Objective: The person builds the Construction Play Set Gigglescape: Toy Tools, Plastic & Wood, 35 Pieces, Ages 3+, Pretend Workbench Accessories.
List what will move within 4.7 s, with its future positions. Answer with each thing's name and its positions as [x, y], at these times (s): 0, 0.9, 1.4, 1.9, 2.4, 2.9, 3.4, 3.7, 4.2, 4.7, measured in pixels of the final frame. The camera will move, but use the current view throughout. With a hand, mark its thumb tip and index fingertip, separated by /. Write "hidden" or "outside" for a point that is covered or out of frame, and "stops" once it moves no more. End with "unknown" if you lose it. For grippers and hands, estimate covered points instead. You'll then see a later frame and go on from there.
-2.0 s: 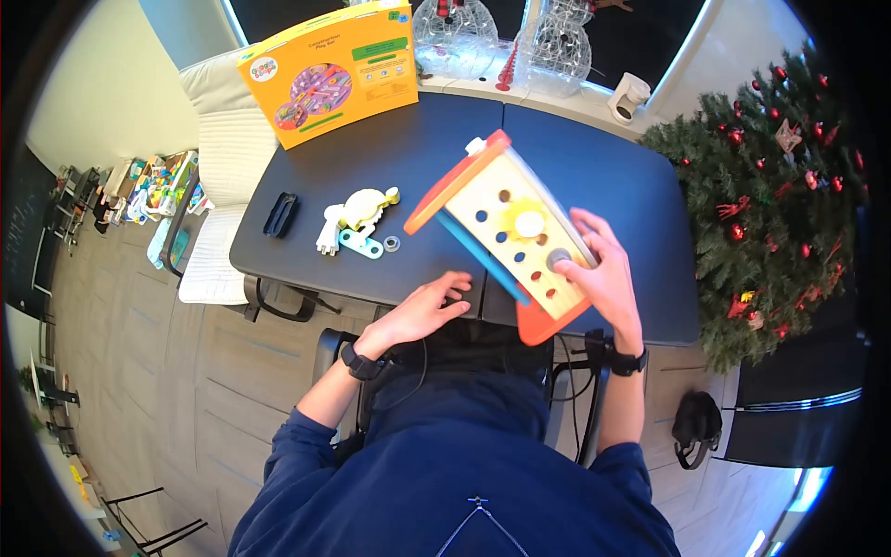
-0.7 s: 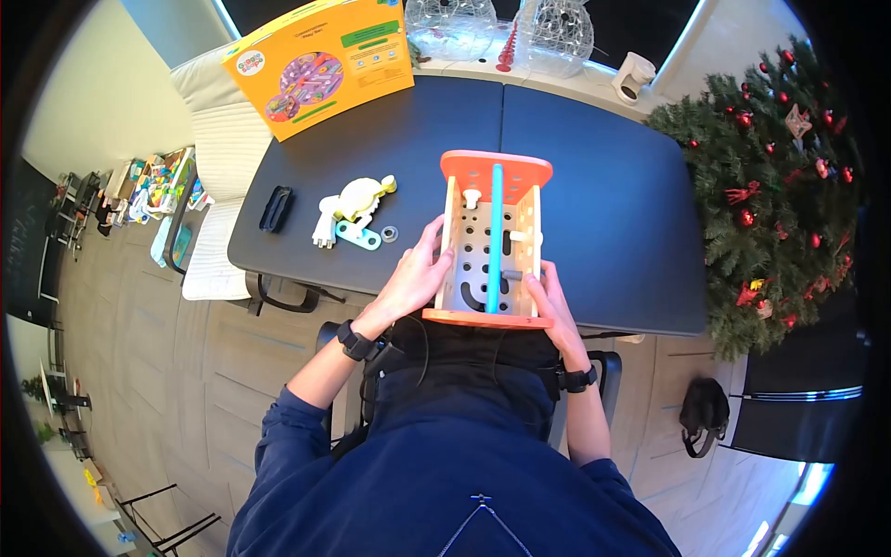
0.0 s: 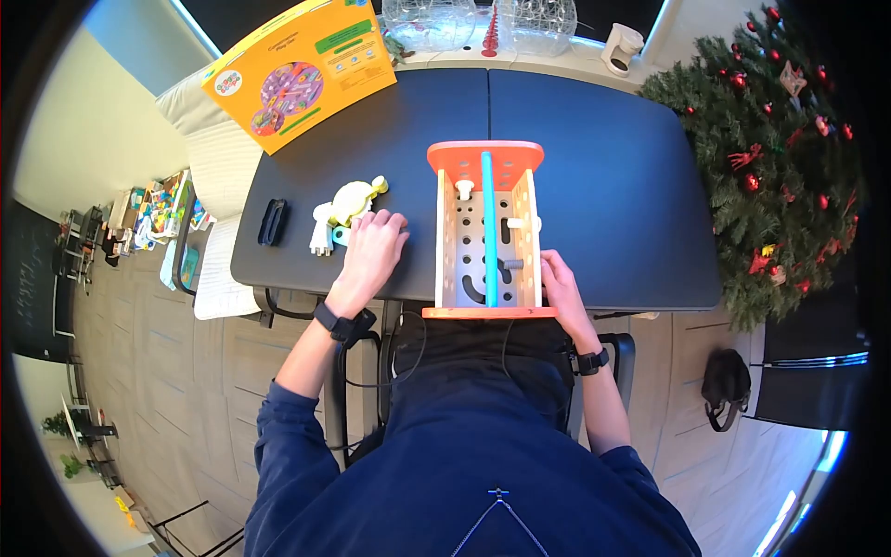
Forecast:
left hand: [402, 235]/[400, 226] [478, 262]/[487, 253] [503, 265]/[511, 249] [506, 268]/[500, 247] [501, 273]/[495, 255] stops

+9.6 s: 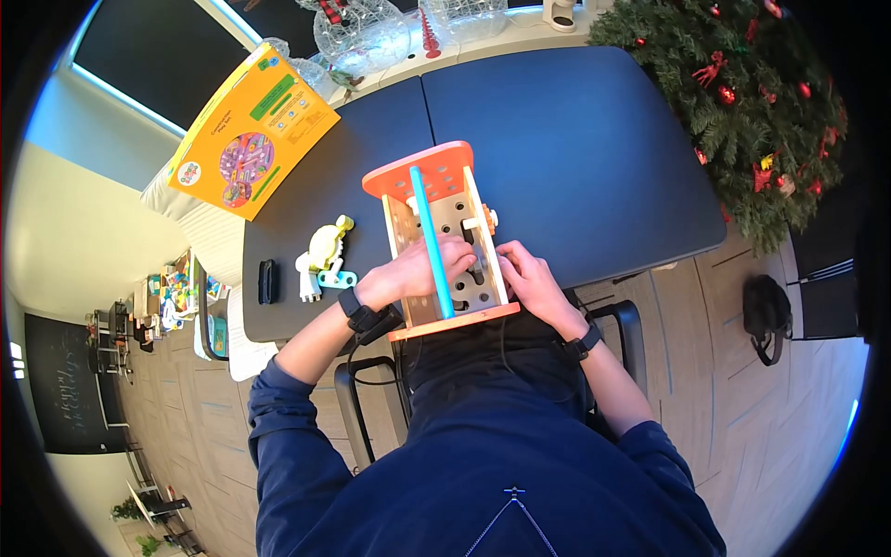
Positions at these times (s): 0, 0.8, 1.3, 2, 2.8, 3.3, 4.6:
wooden toy toolbox with orange ends: [437, 241] [438, 241] [438, 241] [439, 240] [439, 240] [437, 241] [413, 178]
gray toy bolt: [483, 262] hidden hidden hidden hidden hidden [485, 169]
left hand: [472, 271]/[466, 253] [475, 264]/[465, 255] [477, 269]/[468, 251] [483, 264]/[473, 262] [481, 268]/[469, 262] [461, 264]/[457, 248] [406, 220]/[396, 196]
right hand: [498, 258]/[497, 256] [498, 258]/[498, 257] [498, 258]/[498, 257] [498, 259]/[498, 257] [500, 257]/[499, 257] [499, 258]/[498, 258] [478, 218]/[471, 136]

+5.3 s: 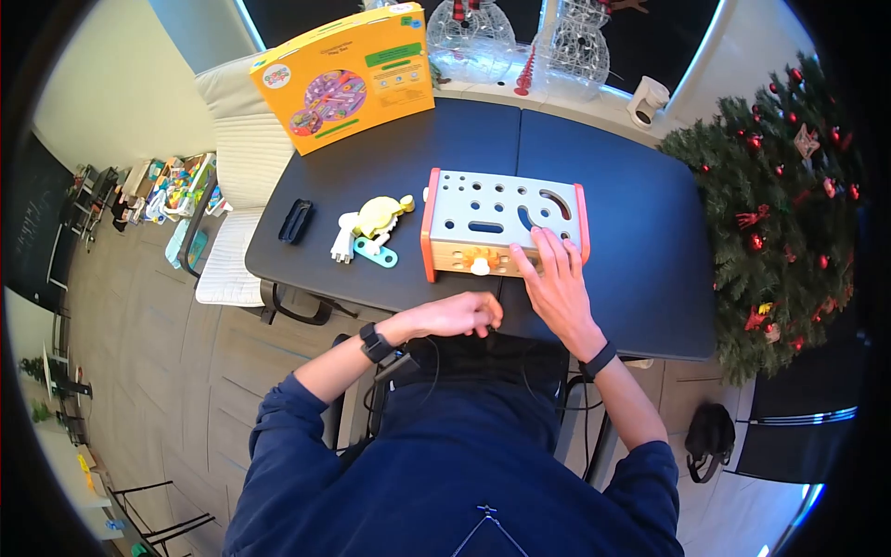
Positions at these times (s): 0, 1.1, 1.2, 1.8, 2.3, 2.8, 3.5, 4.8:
light blue strip with holes: [376, 252] [407, 258] [394, 258] stops
white toy bolt: [379, 241] hidden hidden [378, 243] [381, 243] [477, 204] [569, 228] [566, 229]
left hand: [492, 317]/[498, 322] [397, 258]/[401, 241] [390, 254]/[395, 238] [363, 252]/[369, 237] [378, 257]/[370, 245] [488, 205]/[481, 202] [589, 245]/[562, 231] [563, 247]/[572, 200]
right hand: [539, 275]/[513, 244] [519, 281]/[508, 244] [520, 280]/[508, 244] [519, 282]/[508, 243] [519, 282]/[508, 244] [532, 279]/[529, 246] [590, 239]/[578, 225] [566, 234]/[577, 222]

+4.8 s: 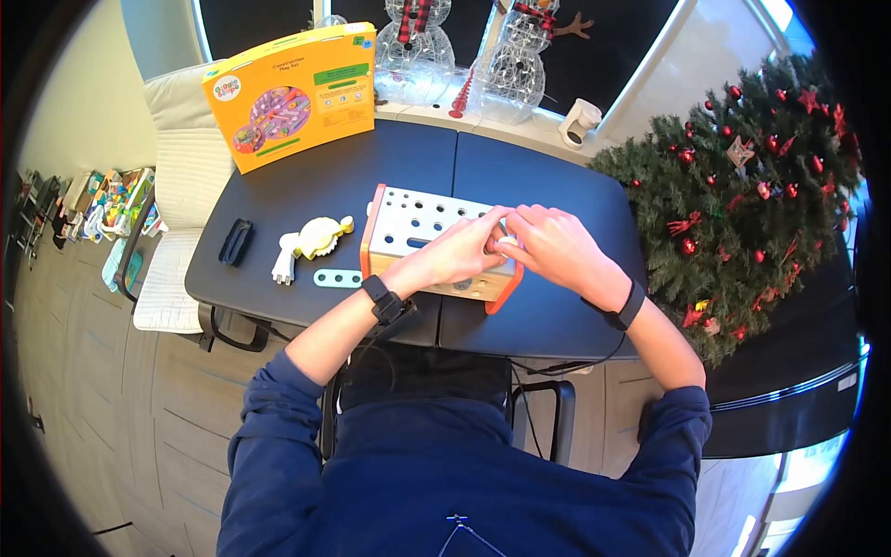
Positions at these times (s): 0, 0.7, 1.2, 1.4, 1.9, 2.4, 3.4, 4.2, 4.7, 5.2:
left hand: [505, 260]/[512, 216] [509, 263]/[514, 195] [500, 267]/[514, 192] [505, 260]/[514, 186] [505, 268]/[515, 195] [498, 263]/[514, 194] [496, 265]/[520, 199] [486, 264]/[514, 197] [503, 269]/[517, 197] [494, 264]/[516, 196]
right hand: [508, 248]/[518, 237] [497, 243]/[514, 234] [503, 252]/[507, 240] [501, 248]/[515, 235] [507, 256]/[506, 245] [504, 256]/[508, 245] [505, 257]/[505, 246] [503, 258]/[501, 250] [506, 248]/[502, 238] [503, 258]/[505, 251]

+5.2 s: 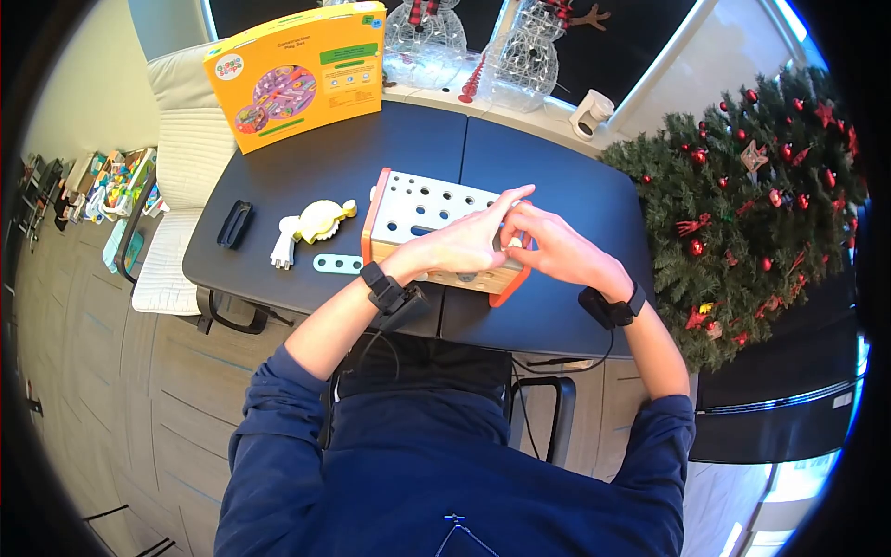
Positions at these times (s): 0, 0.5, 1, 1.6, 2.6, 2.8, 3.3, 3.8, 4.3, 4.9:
left hand: [502, 257]/[528, 187] [494, 258]/[530, 190] [498, 259]/[529, 185] [491, 255]/[525, 181] [490, 244]/[519, 176] [491, 242]/[514, 174] [490, 236]/[517, 185] stops

